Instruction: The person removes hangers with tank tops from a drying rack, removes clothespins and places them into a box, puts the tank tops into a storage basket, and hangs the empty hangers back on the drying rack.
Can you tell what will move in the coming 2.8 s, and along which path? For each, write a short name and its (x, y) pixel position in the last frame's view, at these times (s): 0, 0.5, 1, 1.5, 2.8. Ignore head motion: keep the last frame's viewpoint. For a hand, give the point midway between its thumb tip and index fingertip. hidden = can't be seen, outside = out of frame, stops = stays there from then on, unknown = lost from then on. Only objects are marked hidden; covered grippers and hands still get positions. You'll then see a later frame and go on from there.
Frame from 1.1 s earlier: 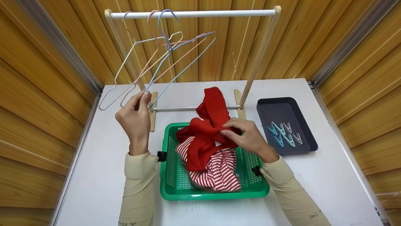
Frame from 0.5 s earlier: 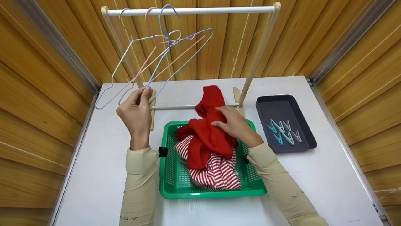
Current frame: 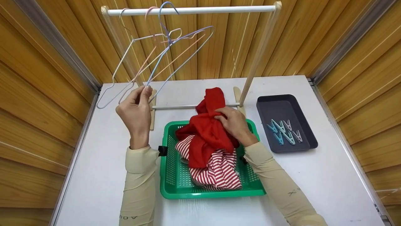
red tank top: (208, 129) (208, 134) (206, 143) (205, 143) hidden
left hand: (151, 88) (151, 86) (153, 83) (156, 82) unknown
right hand: (218, 116) (218, 120) (211, 143) (211, 124) unknown

